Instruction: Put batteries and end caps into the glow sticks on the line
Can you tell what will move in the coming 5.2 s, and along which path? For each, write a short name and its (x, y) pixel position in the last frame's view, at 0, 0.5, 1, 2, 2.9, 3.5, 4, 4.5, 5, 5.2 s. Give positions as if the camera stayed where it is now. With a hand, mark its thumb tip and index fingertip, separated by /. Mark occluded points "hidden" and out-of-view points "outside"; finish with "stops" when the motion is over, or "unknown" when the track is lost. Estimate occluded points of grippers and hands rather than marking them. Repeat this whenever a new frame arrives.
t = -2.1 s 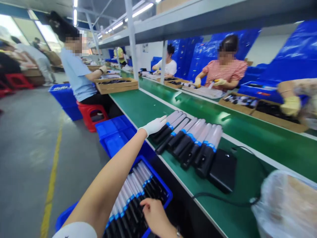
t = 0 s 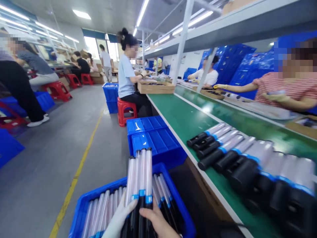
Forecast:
bunch of glow sticks: (140, 192) (174, 111) (235, 125) (235, 123) (238, 131) stops
bunch of glow sticks: hidden hidden hidden hidden hidden hidden (139, 222) (145, 211) (130, 159) (163, 126)
right hand: (142, 211)/(144, 192) (172, 118)/(182, 119) (234, 134)/(244, 144) (242, 135)/(246, 133) (262, 148)/(254, 148) unknown

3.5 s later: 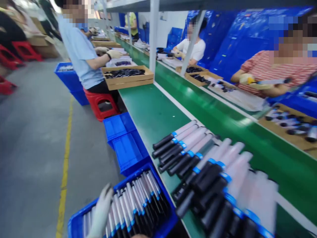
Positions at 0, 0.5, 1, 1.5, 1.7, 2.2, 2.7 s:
bunch of glow sticks: hidden (133, 224) (136, 217) (100, 227) (129, 215) (285, 194) (208, 150)
left hand: (109, 189)/(112, 184) (126, 225)/(119, 224) (137, 217)/(134, 211) outside/(104, 219) (133, 234)/(126, 190) outside/(278, 145) (203, 141)/(197, 129)

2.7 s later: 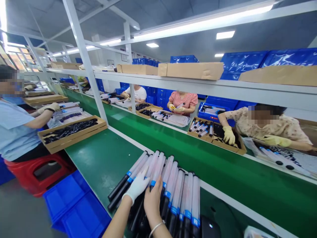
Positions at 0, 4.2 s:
left hand: (149, 178)/(146, 167) outside
right hand: (149, 185)/(159, 175) outside

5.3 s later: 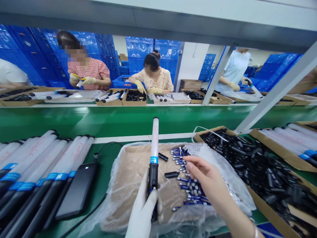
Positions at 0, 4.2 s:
right hand: (186, 163)/(180, 160) (242, 144)/(241, 140)

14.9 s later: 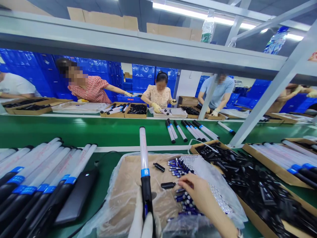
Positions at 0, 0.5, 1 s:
small blue battery: (179, 189) (173, 192) hidden
right hand: (179, 184)/(175, 187) (172, 182)/(169, 179) (171, 186)/(165, 181)

